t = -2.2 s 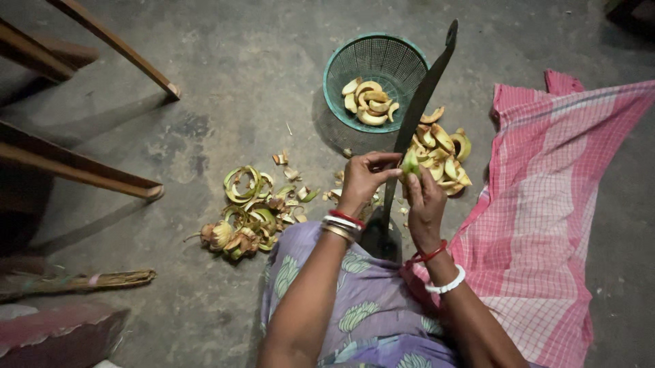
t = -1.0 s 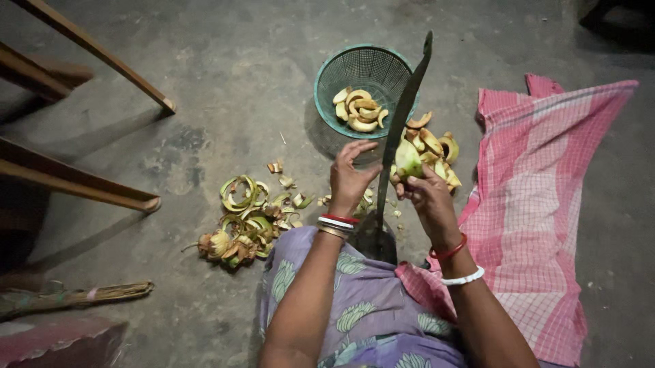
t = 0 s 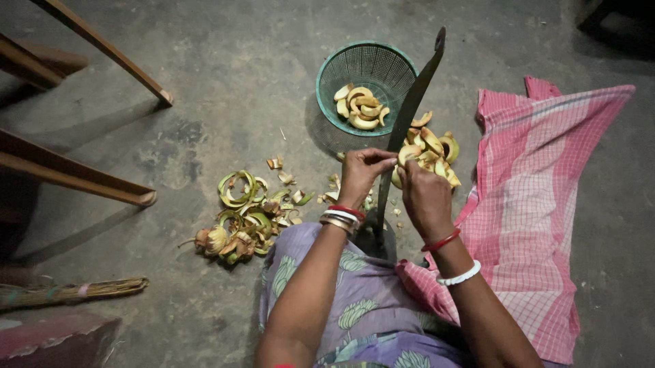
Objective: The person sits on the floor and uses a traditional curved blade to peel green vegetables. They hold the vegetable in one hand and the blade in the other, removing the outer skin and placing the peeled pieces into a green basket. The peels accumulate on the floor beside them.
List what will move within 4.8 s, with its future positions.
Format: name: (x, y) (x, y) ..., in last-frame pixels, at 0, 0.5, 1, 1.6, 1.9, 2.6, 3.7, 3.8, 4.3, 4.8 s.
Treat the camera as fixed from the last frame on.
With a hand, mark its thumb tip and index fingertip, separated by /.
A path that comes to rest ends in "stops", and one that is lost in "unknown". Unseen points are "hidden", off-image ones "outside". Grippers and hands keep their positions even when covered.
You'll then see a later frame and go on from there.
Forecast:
right hand: (399, 168)/(408, 172) (397, 163)/(408, 170) (418, 165)/(407, 170) (406, 176)/(404, 173) (408, 169)/(407, 167) (402, 168)/(405, 172) (422, 165)/(411, 162) (418, 167)/(408, 164) (409, 161)/(406, 159) (402, 162)/(405, 158)

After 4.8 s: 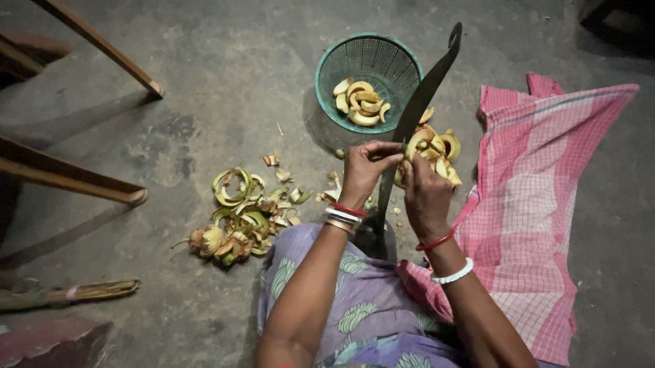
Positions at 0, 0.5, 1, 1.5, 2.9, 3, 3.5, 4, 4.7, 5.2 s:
pale green vegetable slice: (413, 146) (418, 143) (417, 151) (410, 150) (417, 155) (419, 156) (415, 163) (413, 175) (415, 167) (412, 166)
left hand: (400, 157)/(401, 146) (398, 157)/(398, 152) (396, 158)/(393, 149) (398, 159)/(398, 152) (380, 156)/(376, 163) (375, 158)/(364, 153) (397, 176)/(400, 168) (398, 167)/(401, 158) (398, 156)/(401, 150) (400, 163)/(401, 152)
right hand: (405, 161)/(408, 157) (430, 151)/(415, 151) (422, 168)/(413, 160) (412, 166)/(410, 157) (427, 171)/(415, 167) (424, 173)/(415, 169) (425, 180)/(418, 166) (418, 185)/(413, 175) (423, 181)/(423, 166) (417, 183)/(418, 171)

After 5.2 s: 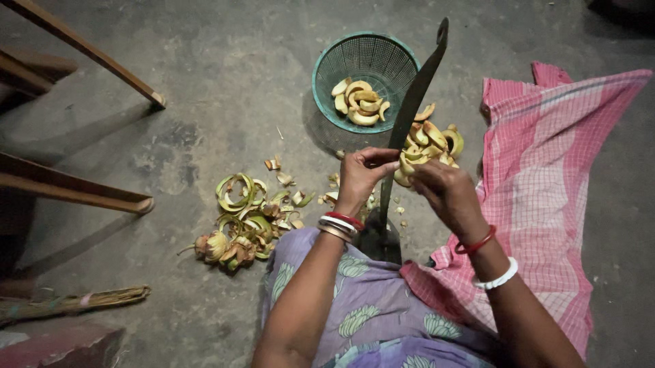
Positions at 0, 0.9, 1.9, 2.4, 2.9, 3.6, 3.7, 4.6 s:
right hand: (414, 183)/(414, 171) (406, 173)/(406, 170) (427, 177)/(424, 169) (420, 177)/(418, 171) (409, 171)/(410, 166) (402, 169)/(405, 167) (402, 166)/(405, 164) (419, 173)/(413, 166)

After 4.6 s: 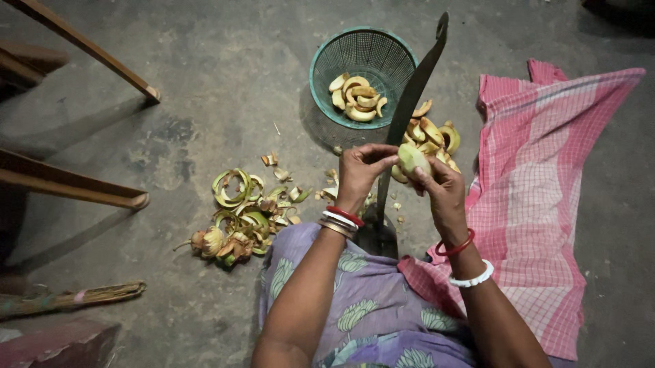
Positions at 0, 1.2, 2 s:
pale green vegetable slice: (413, 163) (408, 156) (407, 78)
left hand: (397, 159)/(397, 150) (395, 153)/(394, 147) (355, 179)/(363, 174)
right hand: (418, 170)/(412, 163) (409, 163)/(407, 160) (446, 96)/(436, 79)

